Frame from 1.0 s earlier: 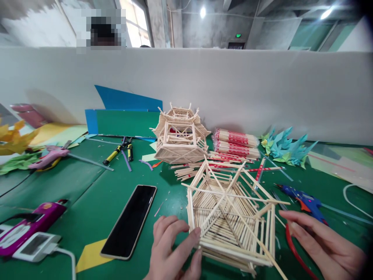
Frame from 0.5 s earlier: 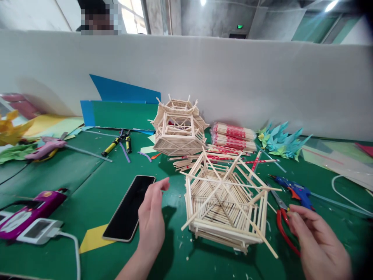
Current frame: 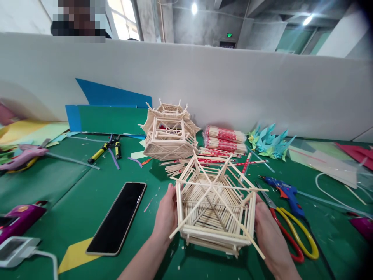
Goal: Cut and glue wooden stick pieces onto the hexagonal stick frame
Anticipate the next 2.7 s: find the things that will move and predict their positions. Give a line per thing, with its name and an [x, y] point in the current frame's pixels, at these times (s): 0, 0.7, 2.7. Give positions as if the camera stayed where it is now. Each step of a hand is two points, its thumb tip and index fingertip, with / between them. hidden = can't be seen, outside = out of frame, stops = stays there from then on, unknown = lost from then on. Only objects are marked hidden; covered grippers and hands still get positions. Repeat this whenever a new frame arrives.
hexagonal wooden stick frame: [214, 207] [229, 198] [229, 201]
left hand: [176, 183]/[186, 186] [186, 175]/[192, 176] [154, 137]/[155, 138]

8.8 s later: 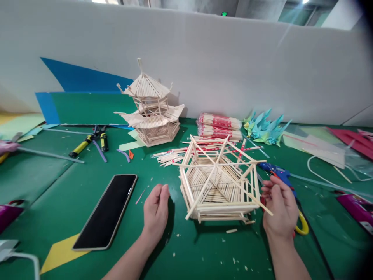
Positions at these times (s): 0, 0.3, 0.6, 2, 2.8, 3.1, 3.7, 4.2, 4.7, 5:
hexagonal wooden stick frame: [218, 184] [218, 184] [218, 184] [218, 184] [218, 184] [218, 183] [213, 180] stops
left hand: [166, 187]/[169, 199] [172, 208]/[172, 192] [194, 213]/[201, 203] [187, 207]/[197, 203] [191, 211]/[198, 203] [190, 211]/[199, 204] [187, 211]/[196, 204] [191, 212]/[197, 203] [188, 216]/[175, 192] [191, 205]/[182, 188]
right hand: [273, 184]/[270, 178] [281, 192]/[274, 185] [279, 207]/[272, 195] [255, 203]/[251, 197] [272, 197]/[270, 182] [267, 189]/[251, 177] [257, 181]/[243, 173] [263, 180]/[249, 172] [279, 179]/[279, 172] [258, 194]/[251, 185]

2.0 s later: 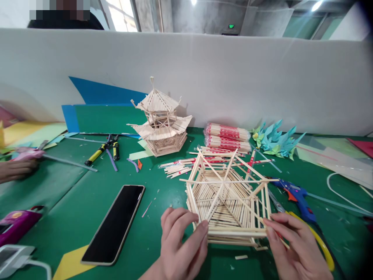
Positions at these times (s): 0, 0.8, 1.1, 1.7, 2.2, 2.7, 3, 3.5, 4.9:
hexagonal wooden stick frame: [227, 202] [227, 202] [228, 203] [222, 199] [221, 198] [222, 199] [222, 199] [212, 192] [210, 191]
left hand: [196, 229]/[207, 227] [200, 236]/[208, 228] [199, 235]/[208, 229] [196, 235]/[205, 229] [200, 236]/[207, 228] [196, 238]/[184, 212] [200, 226]/[190, 206] [186, 214]/[189, 205] [170, 214]/[176, 205]
right hand: [270, 231]/[265, 224] [290, 226]/[286, 206] [283, 214]/[264, 197] [272, 204]/[255, 192] [279, 204]/[261, 192] [297, 203]/[297, 193] [272, 218]/[264, 206] [249, 218]/[242, 205] [261, 203]/[260, 196]

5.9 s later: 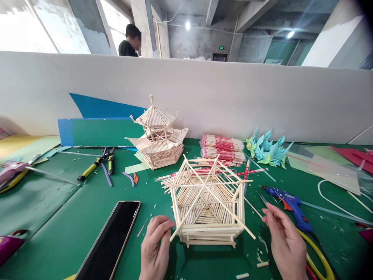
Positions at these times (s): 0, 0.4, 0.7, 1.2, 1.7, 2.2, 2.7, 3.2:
left hand: [170, 228]/[177, 230] [162, 227]/[171, 222] [167, 211]/[171, 207] [198, 202]/[202, 206] [200, 203]/[204, 206] [199, 203]/[204, 206] [200, 204]/[204, 206] [198, 202]/[203, 205]
right hand: [268, 214]/[266, 206] [280, 212]/[276, 204] [287, 203]/[282, 197] [245, 201]/[238, 197] [220, 201]/[208, 201] [218, 201]/[211, 206] [217, 200]/[210, 204] [221, 195]/[213, 198]

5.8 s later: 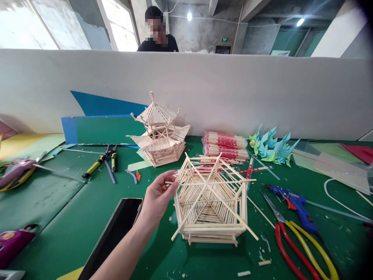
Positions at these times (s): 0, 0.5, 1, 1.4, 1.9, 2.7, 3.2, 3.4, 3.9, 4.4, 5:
left hand: [178, 181]/[177, 174] [175, 187]/[173, 176] [189, 227]/[197, 219] [193, 233]/[199, 228] [190, 229]/[200, 228] [193, 231]/[198, 228] [183, 194]/[189, 196] [188, 187]/[191, 191] [194, 187]/[196, 188] [196, 186]/[197, 190] [196, 183]/[195, 191]

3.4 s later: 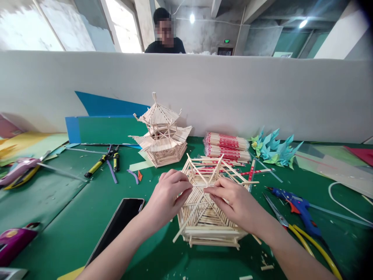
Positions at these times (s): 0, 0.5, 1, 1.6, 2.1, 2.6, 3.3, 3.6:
left hand: [190, 188]/[193, 192] [196, 188]/[198, 190] stops
right hand: [213, 196]/[203, 194] [214, 196]/[203, 194] [215, 230]/[217, 233] [217, 230]/[219, 236] [219, 214]/[214, 217] [213, 183]/[207, 184] stops

